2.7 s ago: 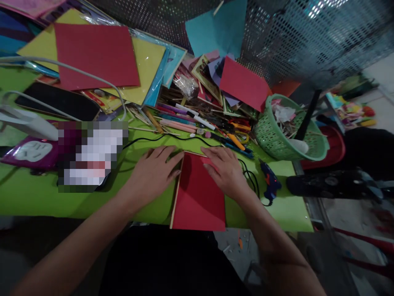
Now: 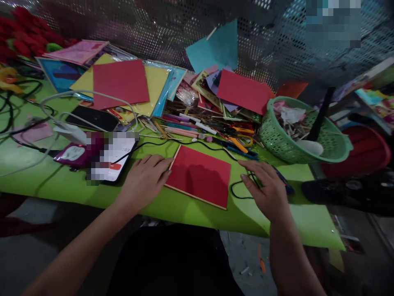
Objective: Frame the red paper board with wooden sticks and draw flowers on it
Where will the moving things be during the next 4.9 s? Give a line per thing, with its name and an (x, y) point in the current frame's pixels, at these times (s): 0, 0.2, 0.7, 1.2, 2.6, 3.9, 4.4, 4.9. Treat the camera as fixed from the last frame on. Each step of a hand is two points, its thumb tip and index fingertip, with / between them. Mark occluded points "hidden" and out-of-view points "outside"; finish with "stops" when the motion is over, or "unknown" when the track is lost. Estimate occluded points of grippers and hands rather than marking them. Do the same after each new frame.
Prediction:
left hand: (168, 171)/(173, 161) (169, 171)/(174, 160) (169, 177)/(172, 165) (169, 176)/(173, 165) (166, 176)/(171, 169) (165, 178)/(171, 170) (166, 177)/(170, 171) (162, 177)/(164, 175)
right hand: (243, 175)/(238, 163) (223, 167)/(213, 157) (191, 156)/(180, 149) (190, 158)/(179, 151) (192, 163)/(176, 157) (191, 161)/(177, 154) (190, 158)/(179, 150) (192, 163)/(174, 158)

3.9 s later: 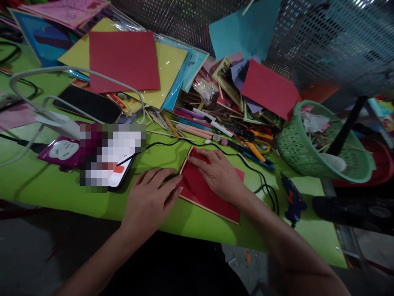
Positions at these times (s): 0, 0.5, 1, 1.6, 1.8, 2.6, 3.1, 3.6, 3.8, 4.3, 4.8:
red paper board with stick edging: (211, 185) (210, 185) (210, 186) (212, 186) (211, 185) (210, 186) (208, 191) stops
left hand: (176, 186)/(182, 177) (177, 186)/(182, 178) (173, 186)/(175, 184) (174, 192)/(179, 183) (174, 191)/(179, 182) (176, 192)/(180, 178) (174, 192)/(179, 176) (176, 192)/(180, 175) (174, 191)/(177, 177) (171, 190)/(176, 179) (167, 189)/(171, 182)
right hand: (204, 167)/(188, 157) (203, 163)/(190, 152) (205, 170)/(186, 162) (205, 175)/(183, 168) (204, 174)/(184, 166) (203, 166)/(188, 157) (213, 164)/(205, 153) (204, 163)/(192, 152) (205, 164)/(192, 152) (199, 176)/(181, 168) (200, 177)/(181, 167)

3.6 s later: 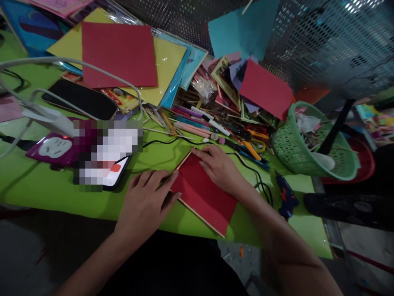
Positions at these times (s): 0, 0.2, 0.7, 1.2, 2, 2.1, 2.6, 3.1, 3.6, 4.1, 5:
left hand: (174, 191)/(178, 174) (172, 190)/(175, 176) (169, 189)/(174, 178) (165, 188)/(169, 181) (162, 195)/(166, 182) (162, 194)/(167, 182) (156, 194)/(159, 188) (159, 195)/(163, 186) (165, 194)/(169, 180) stops
right hand: (202, 161)/(190, 150) (203, 163)/(190, 150) (197, 175)/(179, 167) (198, 175)/(179, 166) (193, 184)/(173, 176) (193, 184)/(173, 175) (186, 192)/(167, 184) (188, 189)/(172, 178) (193, 176)/(181, 163) (201, 168)/(191, 151) (190, 183)/(177, 169)

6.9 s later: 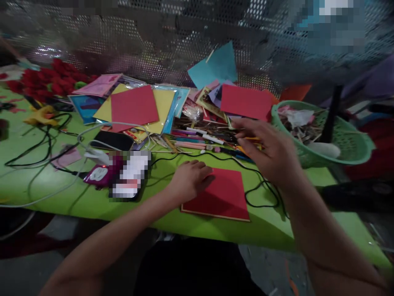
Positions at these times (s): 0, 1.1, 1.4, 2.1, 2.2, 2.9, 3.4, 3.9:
left hand: (211, 178)/(209, 176) (203, 173)/(203, 174) (202, 171)/(201, 173) (200, 169)/(198, 172) stops
right hand: (236, 142)/(226, 124) (197, 116)/(192, 107) (195, 115)/(194, 119) (199, 105)/(195, 99) (197, 106)/(194, 104) (204, 107)/(199, 107) (198, 113)/(193, 111) (195, 111)/(195, 112)

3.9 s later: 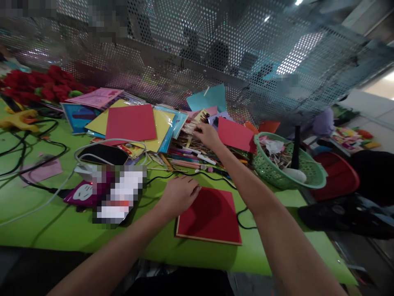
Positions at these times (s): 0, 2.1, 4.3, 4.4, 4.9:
bunch of wooden sticks: hidden (197, 119) (220, 156) stops
red and clear stick wrapper: hidden hidden (215, 148) (218, 152) (207, 147)
left hand: (198, 186)/(196, 189) (199, 191)/(197, 181) unknown
right hand: (194, 131)/(195, 132) (198, 125)/(195, 122) (223, 150)/(216, 154) (235, 142)/(229, 148) (210, 159)/(206, 167)

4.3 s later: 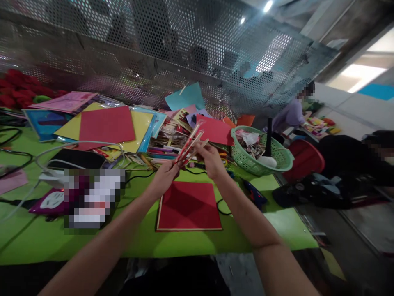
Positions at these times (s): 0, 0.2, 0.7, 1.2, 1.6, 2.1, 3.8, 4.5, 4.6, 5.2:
bunch of wooden sticks: (193, 150) (195, 154) (194, 154) (195, 154) (226, 140) (211, 160) (207, 151) (189, 156) (192, 154) (187, 159)
red and clear stick wrapper: (187, 144) (193, 148) (183, 145) (181, 144) (180, 144) (193, 152) hidden hidden hidden hidden
right hand: (193, 145)/(190, 149) (204, 137)/(201, 143) (181, 154)/(181, 162) (207, 134)/(196, 140) (267, 118)/(248, 124) (205, 133)/(200, 137) (210, 134)/(205, 144) (193, 149)/(192, 152) (195, 147)/(194, 150) (188, 152)/(183, 152)

